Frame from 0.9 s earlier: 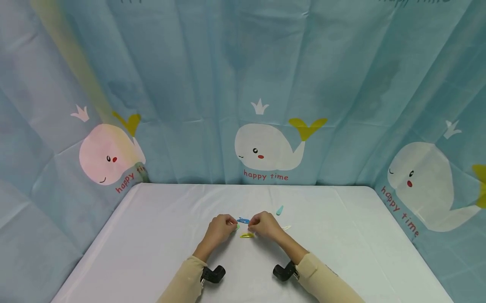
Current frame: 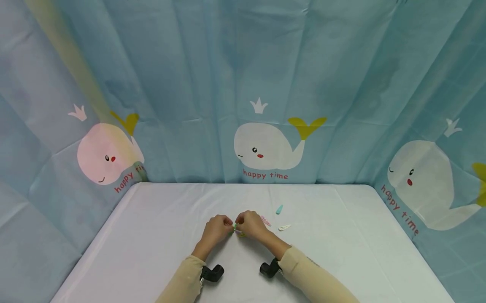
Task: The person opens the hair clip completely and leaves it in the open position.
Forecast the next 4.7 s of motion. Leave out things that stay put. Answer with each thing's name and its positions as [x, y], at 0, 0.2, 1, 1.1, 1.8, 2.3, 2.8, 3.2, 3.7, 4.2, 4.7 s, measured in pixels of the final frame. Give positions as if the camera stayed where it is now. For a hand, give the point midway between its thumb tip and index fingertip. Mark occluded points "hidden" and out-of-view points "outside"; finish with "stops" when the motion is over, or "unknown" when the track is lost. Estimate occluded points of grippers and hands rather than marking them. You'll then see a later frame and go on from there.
green hair clip: [235, 227] [234, 227] [235, 228] [235, 228] [241, 223] [243, 220] [248, 220] [253, 222] stops
left hand: [227, 229] [228, 231] [228, 233] [228, 233] [232, 225] [234, 220] [239, 220] [243, 222] stops
right hand: [231, 228] [230, 229] [232, 231] [232, 231] [238, 225] [242, 221] [248, 220] [251, 222] stops

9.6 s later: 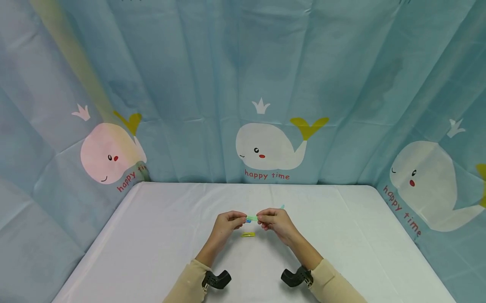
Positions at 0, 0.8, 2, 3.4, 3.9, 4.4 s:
green hair clip: [252, 218] [251, 222] [247, 238] [247, 248] stops
left hand: [241, 219] [239, 224] [237, 241] [234, 239] [244, 221] [253, 214]
right hand: [253, 219] [251, 223] [247, 238] [256, 231] [268, 215] [273, 210]

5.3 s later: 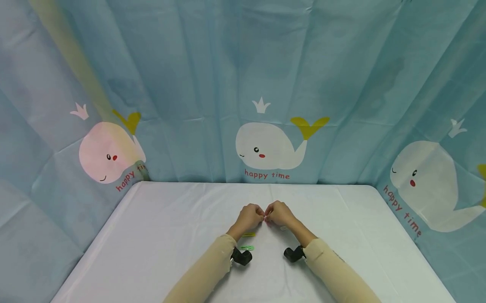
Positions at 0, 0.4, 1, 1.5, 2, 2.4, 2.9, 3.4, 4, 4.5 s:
right hand: [262, 220] [263, 221] [264, 213] [264, 208] [262, 210] [263, 209] [263, 213] [263, 215] [264, 221] [266, 222]

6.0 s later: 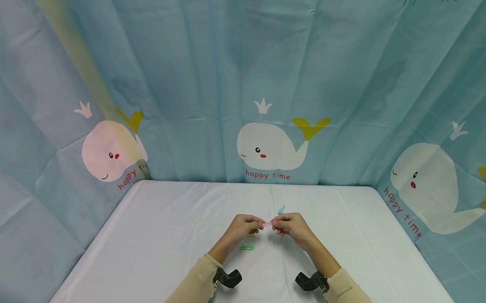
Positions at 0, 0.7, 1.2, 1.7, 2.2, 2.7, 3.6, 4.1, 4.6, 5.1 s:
pink hair clip: [267, 224] [267, 222] [267, 222] [266, 219] [265, 218] [266, 219] [265, 216] [265, 217] [266, 216] [270, 214]
left hand: [259, 226] [259, 224] [259, 222] [258, 218] [257, 219] [257, 219] [256, 217] [256, 218] [257, 217] [261, 215]
right hand: [267, 226] [266, 225] [267, 223] [266, 220] [264, 220] [264, 220] [263, 218] [264, 218] [265, 217] [269, 213]

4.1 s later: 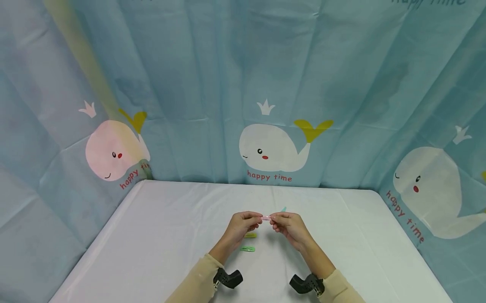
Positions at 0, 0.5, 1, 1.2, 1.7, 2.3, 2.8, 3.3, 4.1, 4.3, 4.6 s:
pink hair clip: [267, 218] [268, 218] [271, 215] [273, 212] [277, 213] [280, 218] [281, 222] stops
left hand: [258, 219] [259, 219] [262, 217] [264, 214] [269, 216] [271, 223] [272, 226] [273, 225] [276, 230] stops
right hand: [265, 219] [266, 218] [271, 215] [273, 212] [279, 212] [281, 219] [282, 222] [283, 224] [280, 234] stops

